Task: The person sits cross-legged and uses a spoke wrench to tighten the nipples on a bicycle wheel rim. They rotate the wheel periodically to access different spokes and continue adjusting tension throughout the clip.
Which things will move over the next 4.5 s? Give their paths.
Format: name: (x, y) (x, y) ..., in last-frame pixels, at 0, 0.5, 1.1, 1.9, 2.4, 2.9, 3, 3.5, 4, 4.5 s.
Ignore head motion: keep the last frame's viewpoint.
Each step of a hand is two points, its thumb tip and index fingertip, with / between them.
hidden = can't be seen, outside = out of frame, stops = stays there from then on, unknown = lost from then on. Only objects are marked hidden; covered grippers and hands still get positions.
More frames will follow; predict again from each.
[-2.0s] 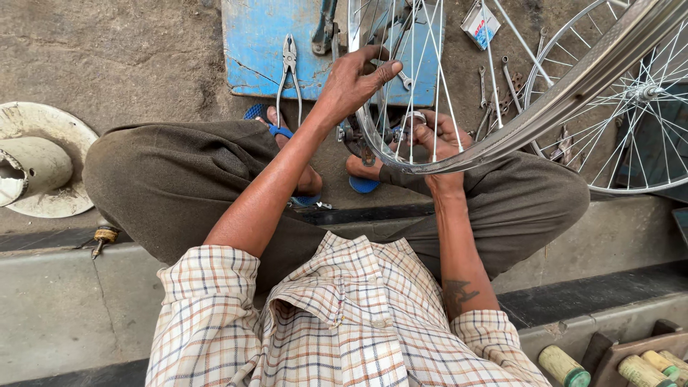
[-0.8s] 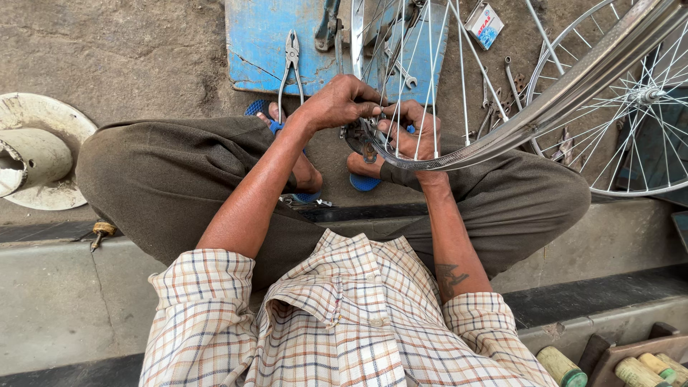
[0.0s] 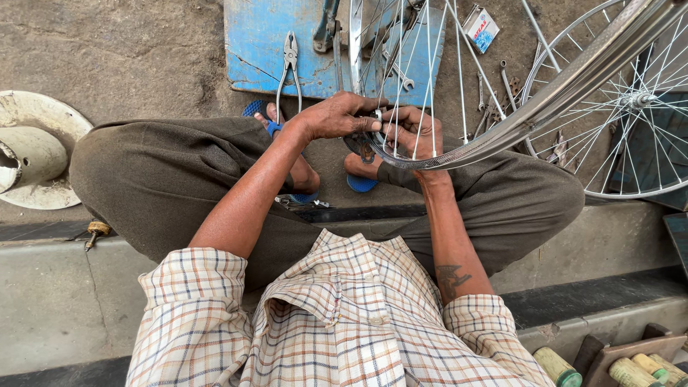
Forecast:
round metal spoke wrench: (378, 116) (383, 115) (382, 127) (379, 127) (377, 127) (378, 129) (371, 129) (394, 115) (377, 113) (379, 117)
left hand: (378, 127)/(384, 103) (391, 117)/(372, 101) (397, 123)/(397, 111) (389, 122)/(369, 107) (373, 127)/(380, 115) (374, 124)/(379, 111) (384, 107)/(383, 85) (382, 67)/(366, 22) (384, 83)/(370, 38) (384, 122)/(379, 108)
right hand: (387, 126)/(386, 115) (392, 135)/(390, 118) (401, 125)/(391, 118) (389, 133)/(380, 122) (395, 126)/(381, 122) (391, 126)/(381, 123) (386, 125)/(376, 123) (401, 114)/(402, 109) (379, 118)/(382, 102) (387, 125)/(388, 109)

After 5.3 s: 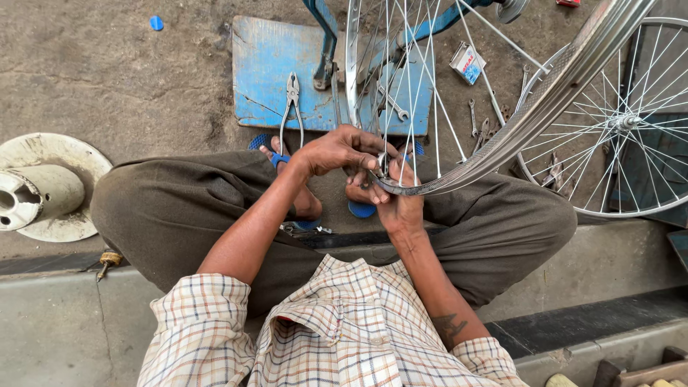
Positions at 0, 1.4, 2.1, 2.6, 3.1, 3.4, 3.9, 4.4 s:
chrome spoked bicycle wheel: (468, 81) (423, 92) (435, 99) (433, 96) (372, 93) (317, 75) (286, 84) (286, 88)
round metal spoke wrench: (383, 162) (365, 150) (369, 163) (399, 168) hidden hidden hidden (348, 136)
left hand: (376, 164)/(390, 152) (365, 151)/(348, 136) (368, 161)/(365, 158) (394, 159)/(408, 153) (354, 155)/(349, 140) (326, 151)/(325, 133) (330, 141)/(315, 128) (336, 135)/(323, 121)
right hand: (399, 163)/(389, 157) (384, 162)/(373, 144) (385, 166)/(373, 149) (417, 194)/(397, 181) (432, 154)/(427, 142) (423, 140)/(418, 128) (406, 137)/(401, 126) (344, 141)/(338, 126)

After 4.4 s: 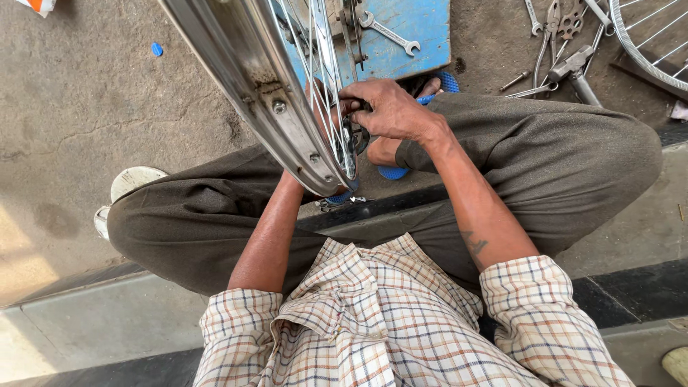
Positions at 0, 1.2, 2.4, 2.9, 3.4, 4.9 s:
chrome spoked bicycle wheel: (277, 81) (254, 83) (214, 86) (220, 85) (217, 86) (218, 91)
round metal spoke wrench: (358, 108) (365, 78) (371, 69) (375, 68) (339, 105) (337, 110)
left hand: (350, 108)/(334, 95) (331, 106)/(310, 75) (333, 70)/(313, 33) (335, 81)/(330, 56) (327, 84)/(319, 55) (325, 84)/(320, 62)
right hand: (354, 116)/(343, 100) (367, 79)/(361, 60) (376, 70)/(373, 52) (380, 68)/(377, 51) (345, 106)/(341, 90) (334, 119)/(345, 107)

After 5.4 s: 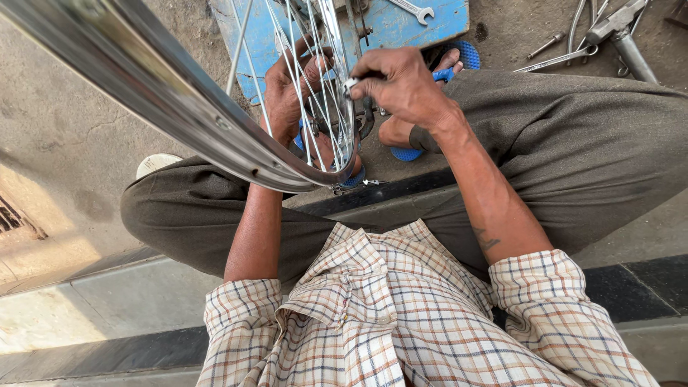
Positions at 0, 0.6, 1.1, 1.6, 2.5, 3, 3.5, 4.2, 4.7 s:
chrome spoked bicycle wheel: (210, 81) (216, 78) (206, 79) (204, 92) (217, 91) (212, 76) (215, 65) (236, 15) (220, 42)
round metal spoke wrench: (350, 86) (329, 92) hidden hidden (367, 55) (337, 97) (344, 107) hidden hidden
left hand: (319, 64)/(313, 40) (320, 65)/(311, 40) (343, 111)/(338, 92) (350, 113)/(332, 99) (333, 78)/(313, 47) (310, 83)/(316, 61) (341, 105)/(338, 97) (340, 122)/(341, 105) (306, 139)/(327, 117)
right hand: (352, 93)/(352, 85) (333, 104)/(336, 99) (380, 48)/(373, 40) (380, 59)/(378, 52) (371, 60)/(371, 44) (347, 97)/(339, 87) (347, 105)/(348, 92) (381, 72)/(374, 60) (416, 12)/(412, 10)

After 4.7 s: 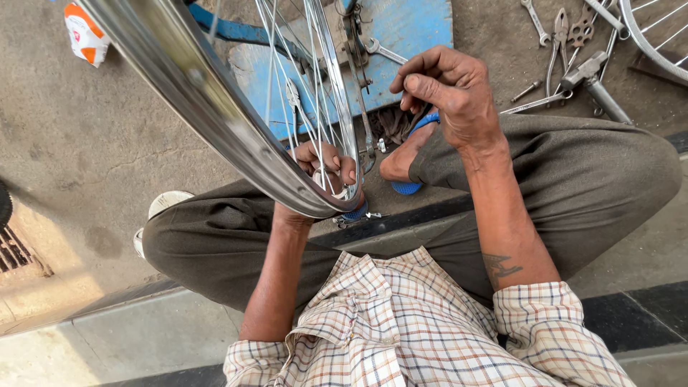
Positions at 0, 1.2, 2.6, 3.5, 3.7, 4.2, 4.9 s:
chrome spoked bicycle wheel: (247, 97) (318, 98) (397, 98) (501, 51) (502, 44) (354, 115) (519, 26)
round metal spoke wrench: hidden hidden (468, 139) (492, 160) (495, 159) hidden hidden
left hand: (315, 180)/(334, 161) (354, 130)/(346, 125) (231, 155)/(300, 130) (296, 150)/(331, 130) (311, 145)/(341, 130) (366, 109)/(397, 119) (368, 118)/(376, 106)
right hand: (412, 79)/(408, 77) (368, 132)/(353, 116) (476, 134)/(472, 123) (500, 158)/(499, 143) (512, 156)/(501, 139) (482, 175)/(486, 81) (418, 215)/(417, 203)

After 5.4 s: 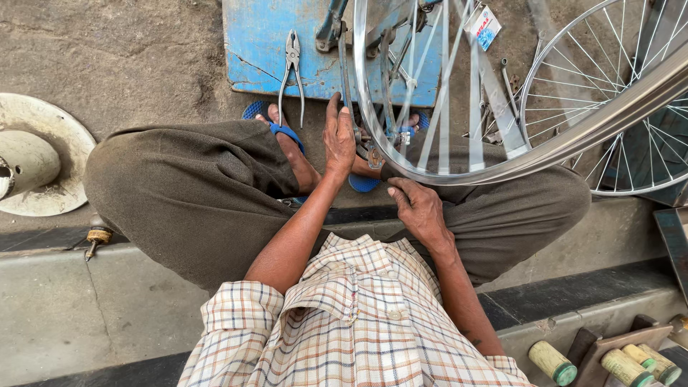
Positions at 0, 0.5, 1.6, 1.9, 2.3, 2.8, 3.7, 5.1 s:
left hand: (345, 108)/(334, 93) (354, 115)/(337, 96) (359, 119)/(342, 97) stops
right hand: (391, 190)/(391, 179) (389, 188)/(390, 178) (388, 187)/(389, 178) (388, 186)/(389, 177) (395, 184)/(396, 173) (545, 144)/(523, 154) (391, 192)/(393, 181) (433, 168)/(432, 157)

